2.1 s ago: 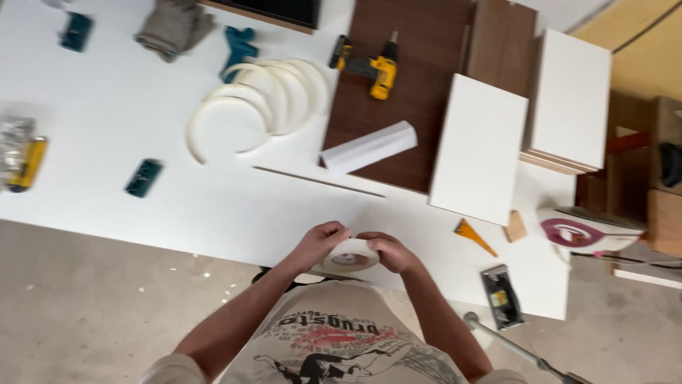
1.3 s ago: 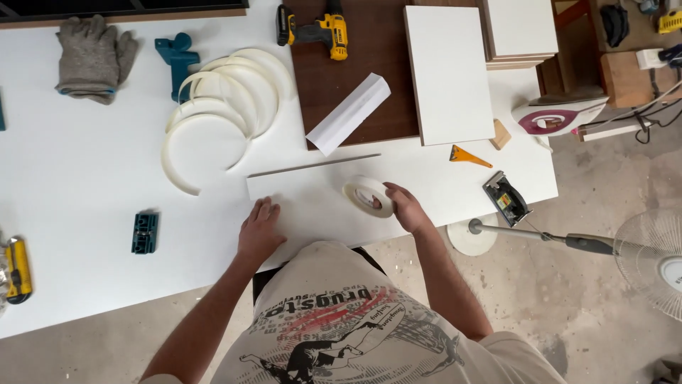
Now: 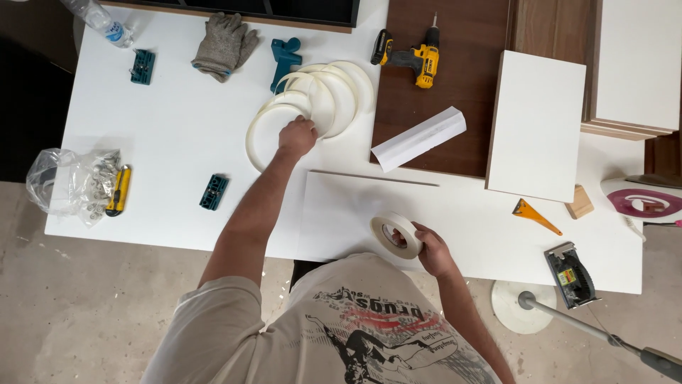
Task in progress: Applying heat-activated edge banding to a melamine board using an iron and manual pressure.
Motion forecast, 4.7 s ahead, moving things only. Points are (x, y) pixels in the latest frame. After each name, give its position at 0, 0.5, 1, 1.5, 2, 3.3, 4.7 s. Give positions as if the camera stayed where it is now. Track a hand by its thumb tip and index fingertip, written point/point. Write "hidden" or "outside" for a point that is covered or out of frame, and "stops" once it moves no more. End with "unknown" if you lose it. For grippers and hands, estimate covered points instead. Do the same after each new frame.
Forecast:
roll of white edge banding: (396, 236) (398, 233) (409, 229) (414, 222) (383, 210) (289, 178) (273, 179)
left hand: (314, 128)/(312, 129) (335, 129)/(326, 124) (325, 135)/(327, 131) (405, 159)/(406, 155) (378, 224)/(365, 213) (299, 185)/(297, 182) (295, 180)/(294, 180)
right hand: (414, 233)/(401, 224) (414, 232)/(406, 220) (423, 230)/(412, 218) (423, 226)/(412, 213) (400, 213)/(395, 204) (440, 202)/(443, 199) (439, 200)/(441, 199)

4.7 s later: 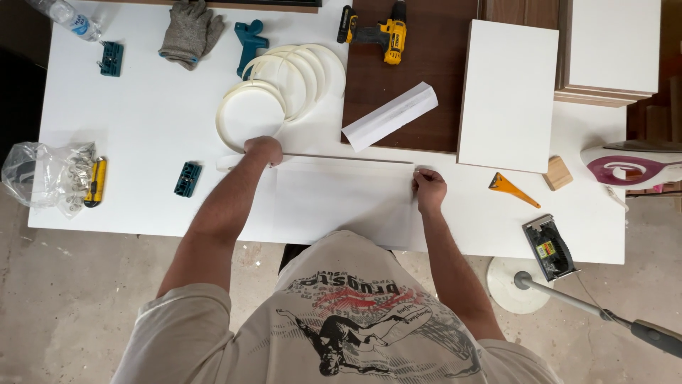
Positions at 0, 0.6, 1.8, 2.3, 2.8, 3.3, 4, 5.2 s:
roll of white edge banding: (243, 159) (246, 152) (164, 188) (155, 195) (149, 156) (125, 128) (131, 129) (131, 129)
white melamine board: (614, 43) (614, 43) (614, 43) (614, 43) (614, 43) (614, 43) (614, 43) (642, 27)
cut strip of white edge banding: (346, 164) (294, 202) (315, 128) (341, 90) (312, 81) (318, 90) stops
left hand: (270, 162)/(270, 162) (277, 154)/(272, 157) (191, 182)/(193, 179) (167, 179)/(173, 178) (152, 161)/(153, 142) (156, 134)/(154, 118) (239, 177)/(235, 165) (307, 222)/(301, 210)
right hand: (416, 174)/(418, 173) (334, 243)/(336, 235) (388, 111)/(388, 105) (380, 62)/(380, 53) (275, 122)/(280, 97) (345, 223)/(348, 223) (546, 118)/(544, 121) (609, 73)/(597, 90)

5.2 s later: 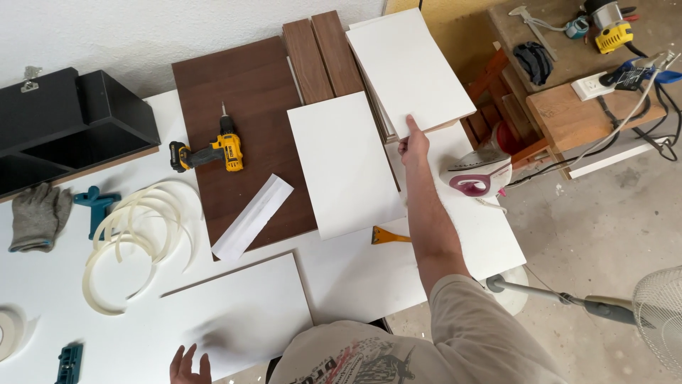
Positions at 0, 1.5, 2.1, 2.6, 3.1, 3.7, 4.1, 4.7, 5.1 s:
white melamine board: (410, 73) (84, 352) (124, 374) (61, 354) outside (110, 369) outside (190, 316) (191, 303)
left hand: (205, 353)/(194, 344) outside/(62, 366) (93, 373)/(120, 356) (6, 344)/(67, 308) (94, 327)/(139, 322) (87, 361)/(138, 330) (63, 372)/(134, 322) (123, 288)/(158, 276) (105, 281)/(105, 303)
right hand: (407, 115)/(407, 131) (233, 368)/(230, 355) (45, 347)/(48, 334) outside outside outside outside (222, 378)/(214, 340) (249, 324)/(256, 304)

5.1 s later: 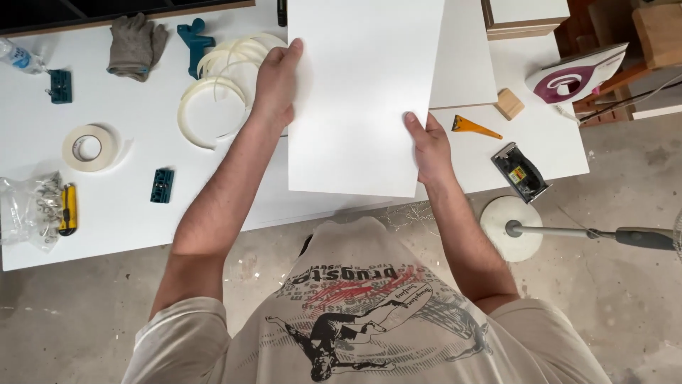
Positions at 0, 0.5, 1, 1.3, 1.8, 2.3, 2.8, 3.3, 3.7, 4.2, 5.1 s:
white melamine board: (360, 85) (369, 53) (341, 84) (352, 82) (415, 42) (330, 90) (328, 116) (336, 60) (318, 38) (368, 146) (322, 124)
left hand: (297, 40)/(288, 67) (386, 208)/(394, 172) (379, 56)/outside (408, 139)/(433, 95) (286, 136)/(281, 140) (274, 109)/(290, 120) (271, 132)/(284, 140) (294, 79)/(314, 98) (297, 64)/(315, 93) (332, 134)/(330, 159) (265, 79)/(263, 82)
right hand: (409, 114)/(406, 108) (416, 111)/(410, 106) (393, 146)/(391, 137) (404, 151)/(398, 144) (449, 130)/(442, 123) (402, 122)/(394, 105) (424, 88)/(416, 56) (372, 112)/(378, 60) (375, 203)/(355, 182) (397, 135)/(411, 120) (394, 61)/(392, 58)

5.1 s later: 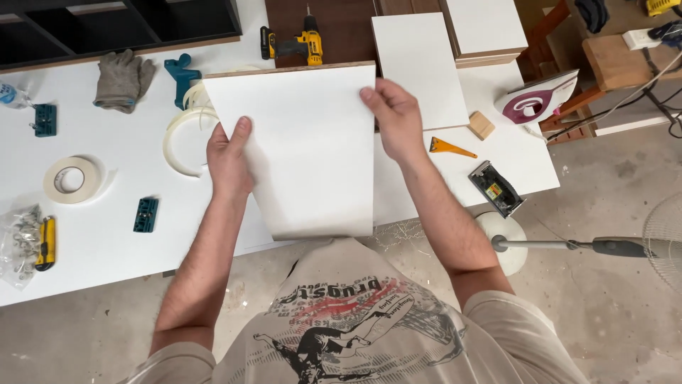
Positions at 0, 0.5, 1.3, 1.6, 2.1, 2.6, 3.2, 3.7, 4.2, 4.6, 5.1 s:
white melamine board: (302, 149) (261, 129) (272, 129) (247, 161) (251, 152) (221, 143) (329, 124) (296, 170) (292, 200) (263, 130) (332, 169)
left hand: (245, 109)/(243, 112) (190, 96)/(200, 107) (193, 97)/(217, 101) (253, 96)/(256, 110) (215, 63)/(236, 65) (175, 62)/(213, 49) (272, 88)/(262, 88) (258, 147)/(248, 143) (256, 176)/(244, 171) (199, 141)/(203, 150) (260, 200)/(256, 202)
right hand: (366, 89)/(364, 87) (356, 191)/(356, 178) (366, 209)/(370, 188) (301, 265)/(288, 242) (290, 271)/(270, 256) (351, 205)/(345, 197) (379, 146)/(377, 147) (351, 167)/(354, 164) (392, 111)/(365, 107) (422, 176)/(376, 179) (400, 168)/(399, 177)

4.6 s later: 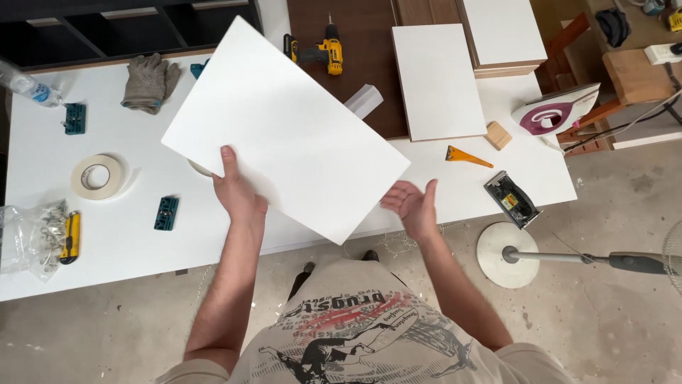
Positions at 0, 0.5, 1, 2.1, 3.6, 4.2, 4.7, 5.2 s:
white melamine board: (286, 130) (346, 173) (341, 196) (336, 196) (282, 214) stops
left hand: (226, 139)/(227, 148) (277, 199)/(272, 202) (289, 229)/(294, 243) (293, 232)/(292, 238) outside outside outside outside
right hand: (438, 181)/(391, 183) (415, 172)/(413, 182) (394, 175)/(401, 188) (382, 175)/(393, 177) (116, 352)/(128, 349) outside outside outside

